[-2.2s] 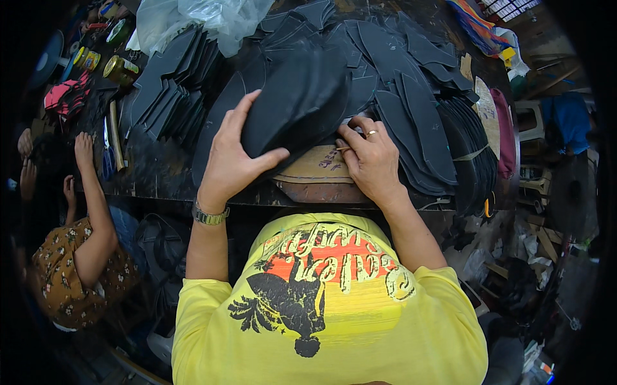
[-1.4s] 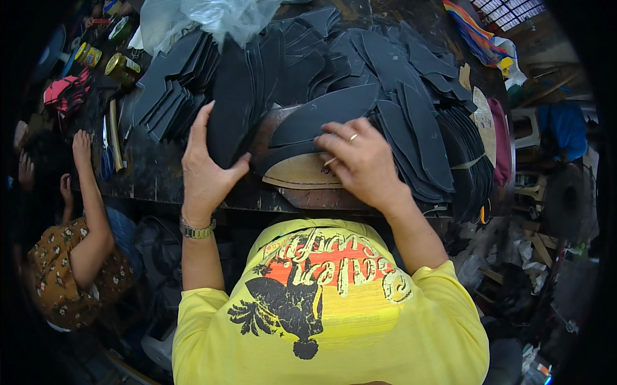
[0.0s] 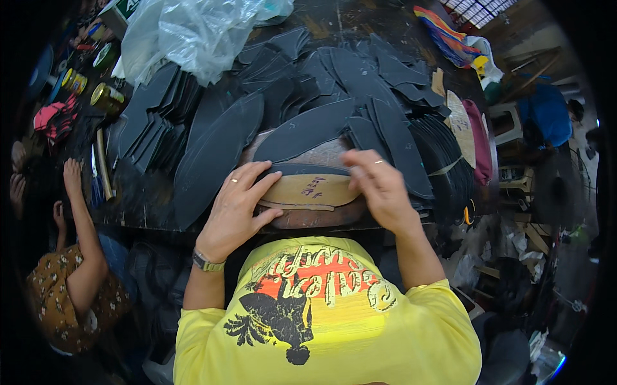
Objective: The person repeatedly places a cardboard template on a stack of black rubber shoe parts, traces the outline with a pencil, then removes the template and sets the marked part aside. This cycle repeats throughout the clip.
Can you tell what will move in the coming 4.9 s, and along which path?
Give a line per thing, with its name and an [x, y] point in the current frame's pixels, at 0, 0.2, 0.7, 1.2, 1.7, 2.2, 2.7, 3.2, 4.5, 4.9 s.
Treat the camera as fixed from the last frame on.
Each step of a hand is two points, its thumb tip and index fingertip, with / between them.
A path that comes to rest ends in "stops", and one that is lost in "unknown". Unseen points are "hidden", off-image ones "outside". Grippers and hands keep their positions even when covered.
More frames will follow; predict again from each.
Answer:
thin brown marking pencil: hidden [341, 193] [359, 157] [373, 125] [385, 98] [400, 96] hidden hidden hidden [375, 119]
small bunch of black leaf-shaped shoe parts: [397, 142] [397, 142] [369, 91] [366, 91] [363, 87] [366, 86] [286, 150] [269, 152] [296, 159] [308, 151]
left hand: [276, 209]/[276, 174] [272, 209]/[273, 174] [269, 205]/[273, 174] [267, 207]/[272, 177] [267, 208]/[273, 180] [268, 210]/[274, 181] [235, 170]/[274, 121] [254, 156]/[287, 139] [282, 166]/[291, 147] [250, 155]/[287, 144]
right hand: [350, 179]/[340, 164] [336, 196]/[333, 174] [352, 147]/[367, 91] [360, 144]/[364, 114] [369, 113]/[389, 87] [380, 100]/[390, 91] [339, 155]/[333, 135] [309, 174]/[311, 148] [321, 150]/[323, 131] [351, 131]/[348, 114]

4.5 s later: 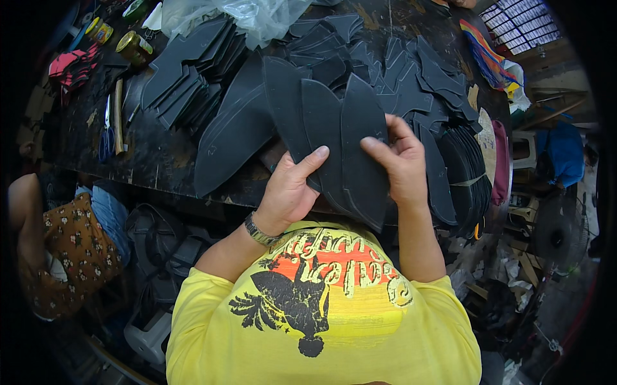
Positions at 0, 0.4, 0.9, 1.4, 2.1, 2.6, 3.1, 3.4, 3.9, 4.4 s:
tan cardboard template: hidden hidden [293, 167] [339, 175] [336, 175] [334, 179] [325, 171] [327, 174] stops
thin brown marking pencil: hidden [420, 120] [363, 129] [374, 154] [385, 181] [387, 194] hidden hidden hidden hidden
small bunch of black leaf-shaped shoe parts: [335, 142] [349, 137] [332, 146] [410, 74] [410, 84] stops
black leaf-shaped shoe part: [345, 167] [345, 167] [345, 167] [345, 167] [335, 176] [334, 172] [321, 178] [327, 174] stops
left hand: [321, 147]/[331, 129] [290, 129]/[327, 126] [309, 141]/[340, 133] [288, 184]/[293, 161] [279, 177]/[281, 156] [277, 174]/[281, 159] [277, 184]/[283, 170] [282, 182]/[287, 170] [290, 201]/[300, 183] [291, 199]/[298, 178]
right hand: [364, 139]/[367, 120] [396, 127]/[394, 109] [346, 142]/[342, 121] [419, 67]/[428, 53] [382, 200]/[381, 171] [375, 200]/[374, 175] [377, 182]/[374, 165] [381, 185]/[377, 170] stops

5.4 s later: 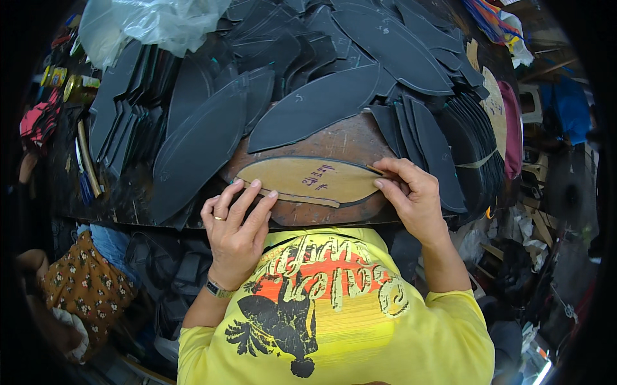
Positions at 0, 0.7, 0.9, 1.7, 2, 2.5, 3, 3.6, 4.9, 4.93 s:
thin brown marking pencil: [378, 172] [385, 173] [384, 172] [413, 151] [384, 176] [411, 184] [374, 190] stops
left hand: [261, 215]/[270, 195] [259, 218]/[270, 196] [274, 225]/[279, 196] [284, 232]/[304, 192] [283, 230]/[308, 191] [284, 218]/[319, 186] [278, 216]/[319, 186] [276, 214]/[319, 186] [281, 237]/[310, 201] [281, 239]/[309, 203]
right hand: [376, 182]/[374, 166] [376, 181]/[377, 173] [376, 179]/[376, 171] [405, 166]/[400, 156] [385, 181]/[380, 171] [401, 183]/[386, 178] [366, 193]/[357, 195] [365, 193]/[359, 192] [359, 196]/[351, 192] [359, 196]/[352, 192]

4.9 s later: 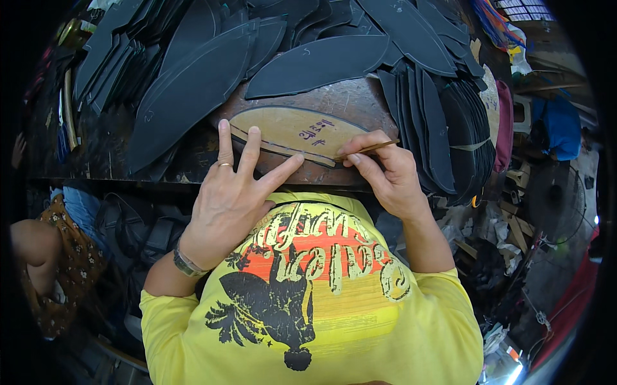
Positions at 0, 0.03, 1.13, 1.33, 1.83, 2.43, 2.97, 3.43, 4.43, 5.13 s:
thin brown marking pencil: [368, 149] [370, 148] [335, 146] [337, 144] [317, 158] [314, 112] [275, 106] [269, 106] [291, 85] [294, 87]
left hand: [264, 196]/[302, 157] [264, 198]/[301, 158] [267, 189]/[300, 153] [269, 187]/[301, 153] [270, 181]/[299, 155] [274, 180]/[300, 155] [276, 180]/[301, 153] [281, 182]/[299, 154] [274, 186]/[277, 146] [254, 167]/[247, 139]
right hand: [354, 157]/[346, 151] [353, 157]/[346, 151] [319, 156]/[314, 147] [321, 155]/[316, 145] [305, 154]/[298, 149] [292, 125]/[284, 118] [263, 118]/[255, 110] [255, 116]/[247, 110] [267, 95]/[260, 92] [278, 90]/[267, 92]

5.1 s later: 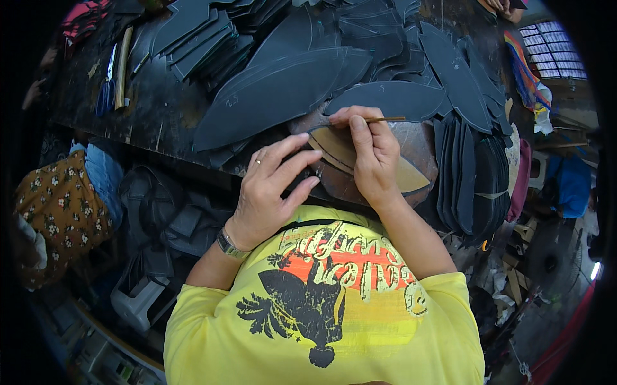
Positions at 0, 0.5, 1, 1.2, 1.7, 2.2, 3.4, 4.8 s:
tan cardboard template: [366, 160] [362, 159] [361, 156] [364, 159] [364, 160] [364, 160] [368, 160] [416, 113]
thin brown marking pencil: [366, 120] [370, 124] [373, 126] [378, 130] [340, 135] [347, 140] hidden hidden
black leaf-shaped shoe part: [366, 161] [366, 161] [366, 161] [366, 161] [366, 161] [366, 161] [366, 163] [285, 107]
black leaf-shaped shoe part: [386, 100] [386, 100] [386, 100] [386, 100] [386, 100] [386, 100] [386, 100] [371, 133]
left hand: [310, 182]/[315, 156] [321, 190]/[329, 172] [314, 172]/[323, 148] [302, 151]/[320, 136] [283, 116]/[288, 89] [306, 117]/[328, 69] [316, 142]/[338, 134] [324, 146]/[337, 131]
right hand: [354, 119]/[341, 118] [353, 123]/[341, 125] [353, 122]/[345, 119] [358, 131]/[352, 123] [329, 137]/[322, 134] [334, 139]/[328, 139] [389, 177]/[404, 156] [439, 142]/[434, 127]

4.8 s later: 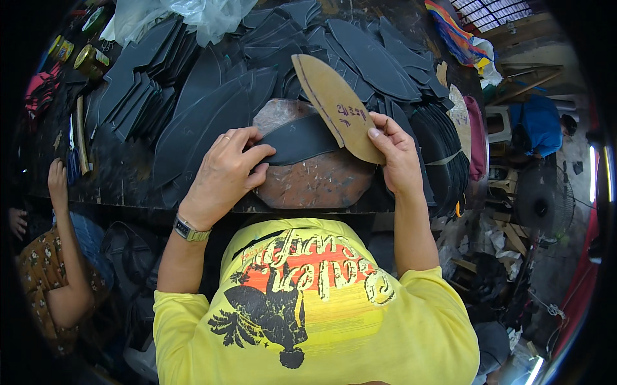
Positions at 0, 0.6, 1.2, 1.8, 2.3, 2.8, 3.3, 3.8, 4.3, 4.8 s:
tan cardboard template: [339, 108] [306, 152] [308, 146] [301, 164] stops
stack of black leaf-shaped shoe parts: [214, 117] [214, 117] [208, 104] stops
black leaf-shaped shoe part: [220, 137] [220, 137] [229, 101] [233, 130] stops
black leaf-shaped shoe part: [301, 141] [292, 172] [290, 167] [298, 171] stops
left hand: [259, 165]/[267, 148] [253, 183]/[267, 166] [205, 144]/[230, 129] [259, 203]/[259, 173] [262, 206]/[264, 173] [262, 213]/[268, 174] [262, 217]/[266, 172] [266, 224]/[278, 178] [274, 228]/[294, 182] [274, 222]/[300, 183]
right hand: [369, 128]/[362, 115] [346, 158]/[339, 144] [349, 153]/[341, 139] [347, 160]/[339, 146] [350, 161]/[341, 147] [342, 159]/[341, 147] [355, 170]/[355, 154] [354, 170]/[354, 153] [354, 169]/[352, 154] [363, 166]/[363, 156]

